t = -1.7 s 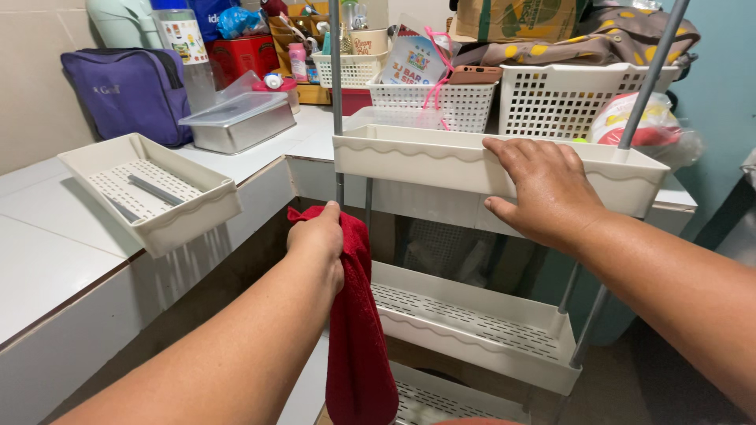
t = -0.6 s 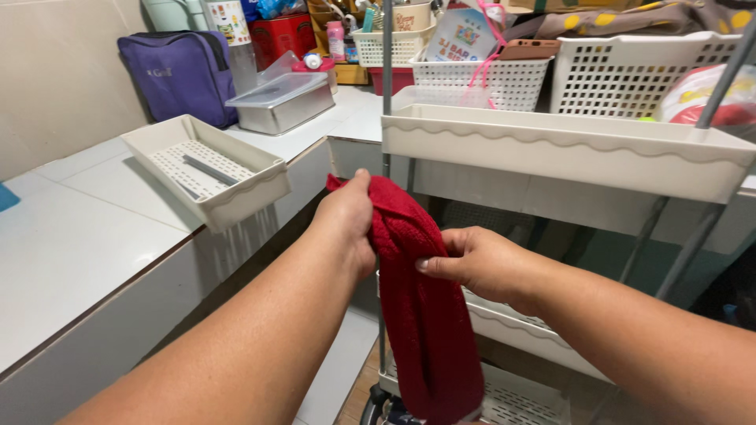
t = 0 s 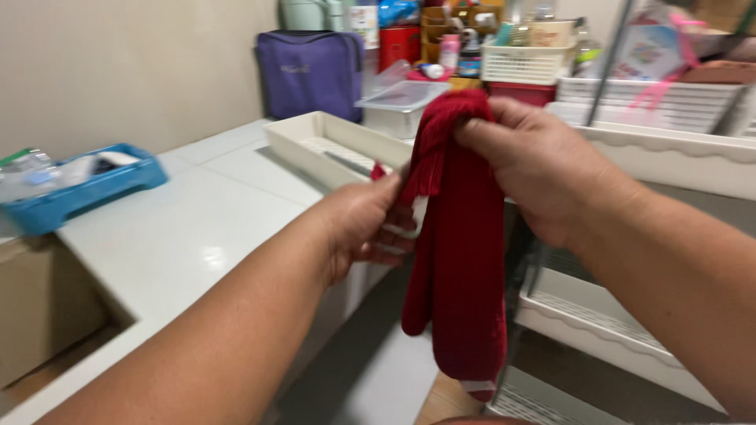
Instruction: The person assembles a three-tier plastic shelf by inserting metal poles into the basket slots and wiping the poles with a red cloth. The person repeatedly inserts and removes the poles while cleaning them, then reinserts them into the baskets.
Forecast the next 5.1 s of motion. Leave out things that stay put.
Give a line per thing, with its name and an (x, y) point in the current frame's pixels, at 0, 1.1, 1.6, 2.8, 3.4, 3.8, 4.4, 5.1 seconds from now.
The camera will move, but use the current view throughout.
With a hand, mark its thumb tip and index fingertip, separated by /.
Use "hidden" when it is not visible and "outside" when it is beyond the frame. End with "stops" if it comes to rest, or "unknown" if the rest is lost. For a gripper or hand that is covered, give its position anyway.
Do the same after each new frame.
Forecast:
red cloth: (461, 236) (320, 290) (309, 287) (304, 299) (327, 286) (320, 283) stops
gray metal pole: (351, 164) hidden (386, 154) (262, 168) (304, 209) (326, 223) (354, 229) (302, 177)
left hand: (409, 166)/(421, 212) (317, 170)/(335, 177) (298, 171)/(322, 175) (311, 193)/(313, 206) (284, 180)/(291, 184) (286, 180)/(293, 185) (276, 177)/(283, 184) (274, 116)/(294, 125)
right hand: (462, 126)/(444, 126) (440, 192)/(428, 179) (411, 166)/(414, 169) (296, 214)/(291, 207) (292, 224)/(316, 204) (348, 243)/(345, 254) (413, 257)/(410, 273) (361, 206)/(332, 232)

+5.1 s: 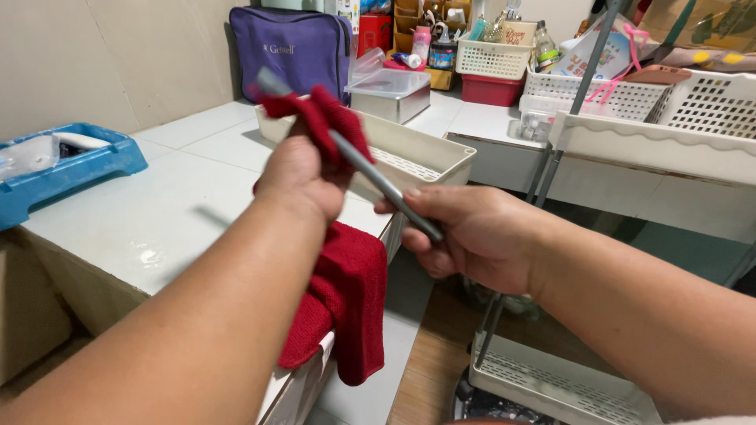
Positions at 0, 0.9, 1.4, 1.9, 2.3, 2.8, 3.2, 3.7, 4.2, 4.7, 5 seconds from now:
red cloth: (343, 266) (652, 304) (748, 380) (712, 358) outside outside outside outside outside outside outside
gray metal pole: (354, 157) (646, 194) outside outside outside outside outside outside outside outside outside
left hand: (307, 100)/(326, 109) (660, 193)/(669, 207) outside (746, 260)/(726, 267) outside outside outside outside outside outside outside
right hand: (413, 186)/(382, 211) (677, 151)/(648, 171) outside outside outside outside outside outside outside outside outside

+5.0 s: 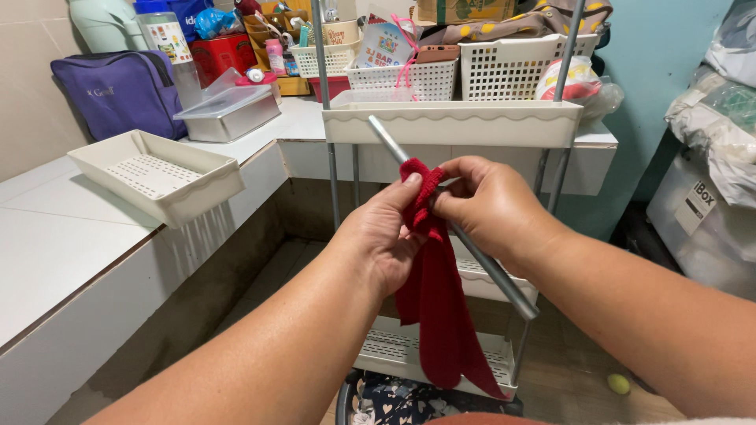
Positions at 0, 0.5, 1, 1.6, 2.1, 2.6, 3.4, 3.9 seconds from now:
red cloth: (437, 283) (392, 288) (365, 247) (363, 280) (377, 256) (435, 288) (366, 237) (389, 253)
gray metal pole: (451, 218) (418, 215) (399, 202) (397, 203) (432, 234) (422, 188) (365, 153) (362, 148)
left hand: (408, 171)/(419, 177) (364, 148)/(377, 158) (319, 146)/(329, 149) (312, 152)/(322, 155) (342, 152)/(355, 161) (386, 146)/(396, 157) (319, 112)/(333, 116) (330, 114)/(345, 119)
right hand: (431, 201)/(426, 178) (425, 207)/(408, 213) (429, 231)/(423, 215) (442, 232)/(435, 217) (442, 220)/(415, 245) (430, 206)/(429, 210) (447, 183)/(433, 234) (450, 185)/(433, 233)

